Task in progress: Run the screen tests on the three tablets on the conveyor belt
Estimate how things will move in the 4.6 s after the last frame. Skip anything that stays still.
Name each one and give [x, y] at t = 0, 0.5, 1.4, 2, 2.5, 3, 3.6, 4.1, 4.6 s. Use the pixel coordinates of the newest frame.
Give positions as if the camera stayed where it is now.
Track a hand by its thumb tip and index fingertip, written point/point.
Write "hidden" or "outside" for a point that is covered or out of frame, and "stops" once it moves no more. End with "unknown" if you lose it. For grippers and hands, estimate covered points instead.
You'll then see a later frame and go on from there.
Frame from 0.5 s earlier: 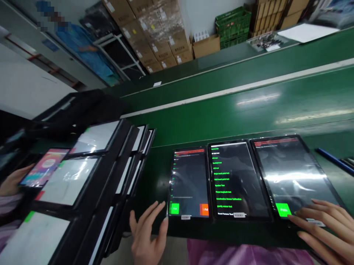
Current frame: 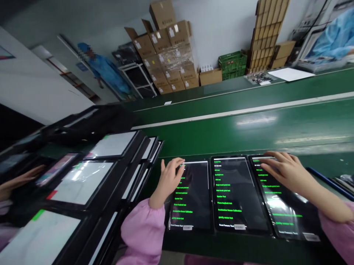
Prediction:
black tablet: [191, 195] [191, 195] [191, 195] [191, 195] [191, 195] [191, 195] [191, 195] [191, 195] [194, 159]
black tablet: [237, 194] [237, 194] [237, 194] [237, 194] [237, 194] [237, 194] [237, 194] [237, 194] [230, 159]
black tablet: [283, 197] [283, 197] [283, 197] [283, 197] [283, 197] [283, 197] [293, 197] [290, 196] [275, 162]
left hand: [179, 168]/[182, 164] [195, 170]/[198, 169] [181, 172]/[186, 169] [177, 173]/[184, 169] [198, 175]/[200, 164] [206, 186]/[204, 171] [235, 199]/[231, 175] [228, 225]/[226, 207] [207, 191]/[209, 183]
right hand: [266, 169]/[257, 164] [261, 170]/[258, 171] [260, 168]/[255, 164] [222, 166]/[220, 165] [232, 161]/[227, 161] [288, 157]/[286, 150] [290, 164]/[284, 151] [292, 216]/[279, 205] [253, 190]/[243, 181]

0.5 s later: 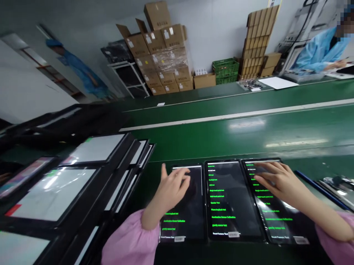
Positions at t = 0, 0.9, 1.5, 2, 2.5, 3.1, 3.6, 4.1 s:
black tablet: [184, 202] [184, 202] [184, 202] [184, 202] [184, 202] [184, 202] [184, 202] [187, 163]
black tablet: [231, 199] [231, 199] [231, 199] [231, 199] [231, 199] [231, 199] [231, 199] [224, 162]
black tablet: [277, 202] [277, 202] [277, 202] [277, 202] [277, 202] [282, 200] [280, 198] [266, 165]
left hand: [188, 174]/[192, 173] [173, 177]/[178, 173] [169, 178]/[177, 173] [191, 179]/[193, 168] [199, 191]/[197, 175] [229, 204]/[225, 179] [222, 231]/[219, 212] [200, 196]/[202, 188]
right hand: [254, 174]/[250, 174] [252, 171]/[248, 168] [215, 170]/[214, 168] [226, 165]/[221, 165] [278, 160]/[275, 154] [279, 167]/[274, 154] [282, 218]/[270, 207] [245, 193]/[236, 184]

